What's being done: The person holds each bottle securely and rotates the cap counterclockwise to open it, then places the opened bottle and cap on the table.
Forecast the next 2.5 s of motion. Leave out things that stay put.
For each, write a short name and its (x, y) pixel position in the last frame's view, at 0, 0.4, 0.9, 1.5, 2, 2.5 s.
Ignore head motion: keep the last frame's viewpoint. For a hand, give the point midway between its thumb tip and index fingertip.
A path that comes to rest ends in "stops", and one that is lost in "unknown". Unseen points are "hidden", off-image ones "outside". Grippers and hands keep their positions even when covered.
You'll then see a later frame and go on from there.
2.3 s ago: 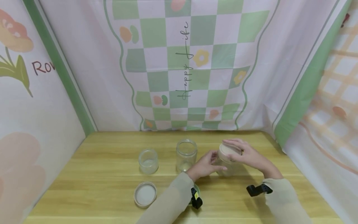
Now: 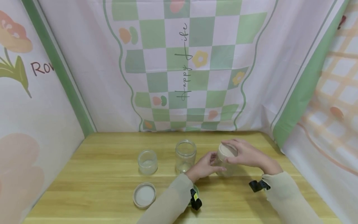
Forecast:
beige screw-on jar lid: (228, 151) (231, 147) (237, 151) (241, 162) (243, 179) (235, 191)
right hand: (231, 151) (233, 146) (239, 145) (244, 156) (248, 175) (244, 189)

